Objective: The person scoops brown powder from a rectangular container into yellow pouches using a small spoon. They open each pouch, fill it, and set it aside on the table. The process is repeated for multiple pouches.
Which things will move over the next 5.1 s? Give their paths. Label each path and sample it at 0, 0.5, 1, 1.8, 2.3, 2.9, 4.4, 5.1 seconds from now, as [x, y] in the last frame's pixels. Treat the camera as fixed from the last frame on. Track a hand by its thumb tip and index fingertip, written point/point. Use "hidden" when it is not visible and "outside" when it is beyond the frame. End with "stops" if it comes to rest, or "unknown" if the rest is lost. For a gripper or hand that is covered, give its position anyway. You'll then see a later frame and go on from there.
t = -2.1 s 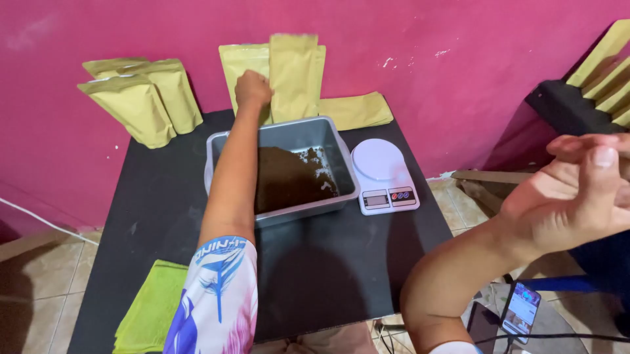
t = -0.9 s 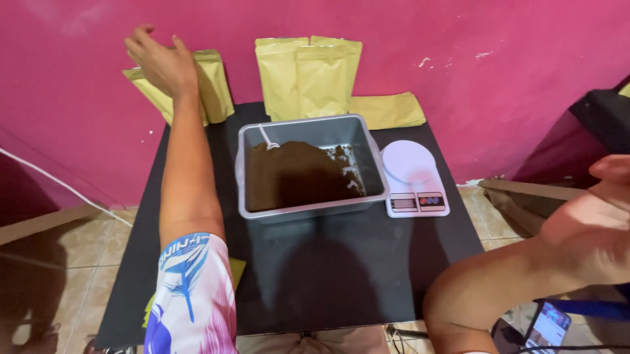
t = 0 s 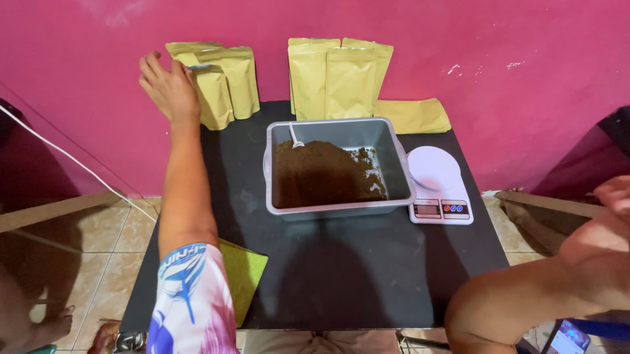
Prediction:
yellow stand-up pouch: [209, 97] [196, 101] [400, 275] [364, 267] [356, 280] [345, 170] [382, 169] [363, 161]
left hand: [185, 69]/[177, 71] [145, 42]/[145, 46] [388, 201]/[385, 195] [372, 228]/[369, 231] [355, 248]/[347, 254] [312, 151]/[320, 151] [351, 189]/[356, 162] [365, 193]/[359, 157]

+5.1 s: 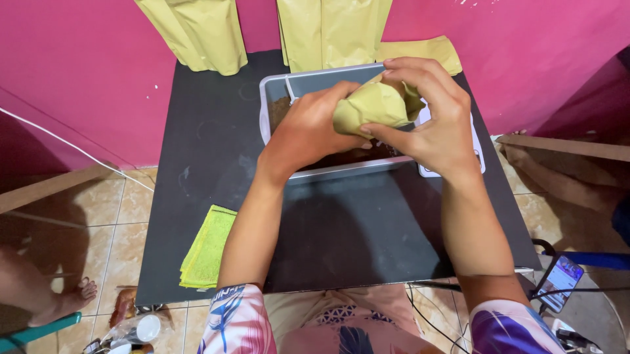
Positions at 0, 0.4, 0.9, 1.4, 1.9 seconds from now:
yellow stand-up pouch: [369, 108] [358, 110] [337, 94] [328, 92] [327, 89]
left hand: [370, 145]/[362, 104] [366, 140]/[362, 89] [360, 114]/[335, 69] [354, 102]/[327, 63] [349, 94]/[322, 56]
right hand: [359, 127]/[386, 77] [343, 131]/[373, 80] [355, 118]/[383, 67] [355, 113]/[379, 62] [343, 132]/[347, 91]

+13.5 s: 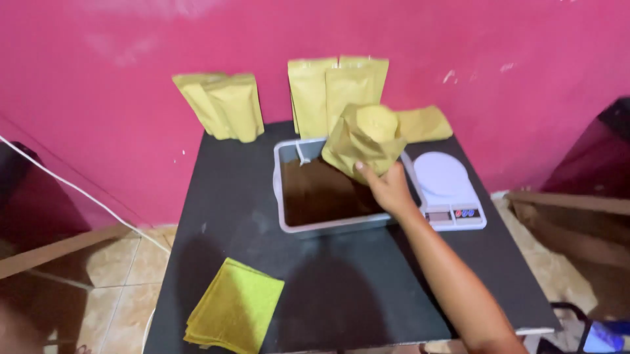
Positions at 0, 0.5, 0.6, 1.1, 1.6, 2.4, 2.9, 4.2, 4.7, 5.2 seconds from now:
yellow stand-up pouch: [363, 141] [358, 140] [358, 139] [359, 141] [341, 163] [317, 186] [315, 177] [319, 168] [326, 159] [336, 124]
right hand: [359, 164]/[363, 156] [355, 165]/[356, 160] [356, 164]/[357, 159] [357, 167]/[356, 155] [360, 210]/[365, 181] [615, 320]/outside [572, 322]/outside unknown

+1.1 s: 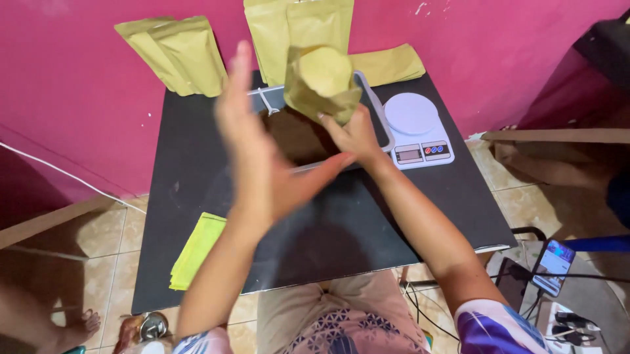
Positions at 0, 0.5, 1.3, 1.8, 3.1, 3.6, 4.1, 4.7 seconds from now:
yellow stand-up pouch: [321, 85] [301, 109] [280, 137] [273, 127] [276, 116] [280, 106] [286, 65] [300, 75]
left hand: [350, 148]/[242, 52] [347, 128]/[265, 90] [317, 142]/[271, 110] [314, 128]/[261, 96] [319, 122]/[274, 93] [326, 118]/[284, 85] [337, 87]/[239, 32] [336, 98]/[252, 47]
right hand: [321, 113]/[320, 101] [326, 158]/[328, 126] [577, 236]/[609, 243] [539, 243]/[592, 253] unknown

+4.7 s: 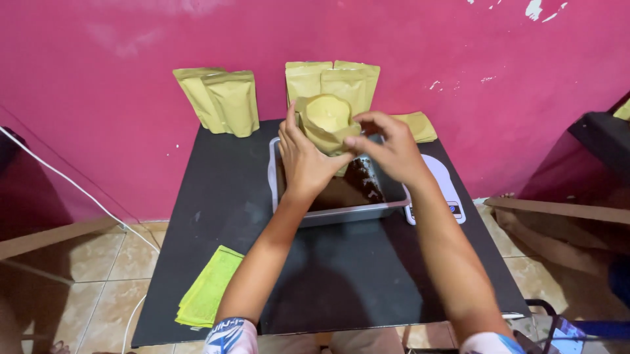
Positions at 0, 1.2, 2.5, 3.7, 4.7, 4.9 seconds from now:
yellow stand-up pouch: [328, 128] [333, 116] [321, 141] [330, 149] [367, 69] [314, 89]
left hand: [356, 150]/[291, 102] [302, 141]/[295, 124] [310, 143]/[299, 114] [338, 146]/[328, 134] [327, 141]/[321, 127] [321, 121]/[320, 112]
right hand: [348, 141]/[352, 118] [359, 140]/[359, 134] [359, 172]/[364, 169] [354, 133]/[360, 122] [387, 119]/[408, 96] [344, 140]/[355, 111]

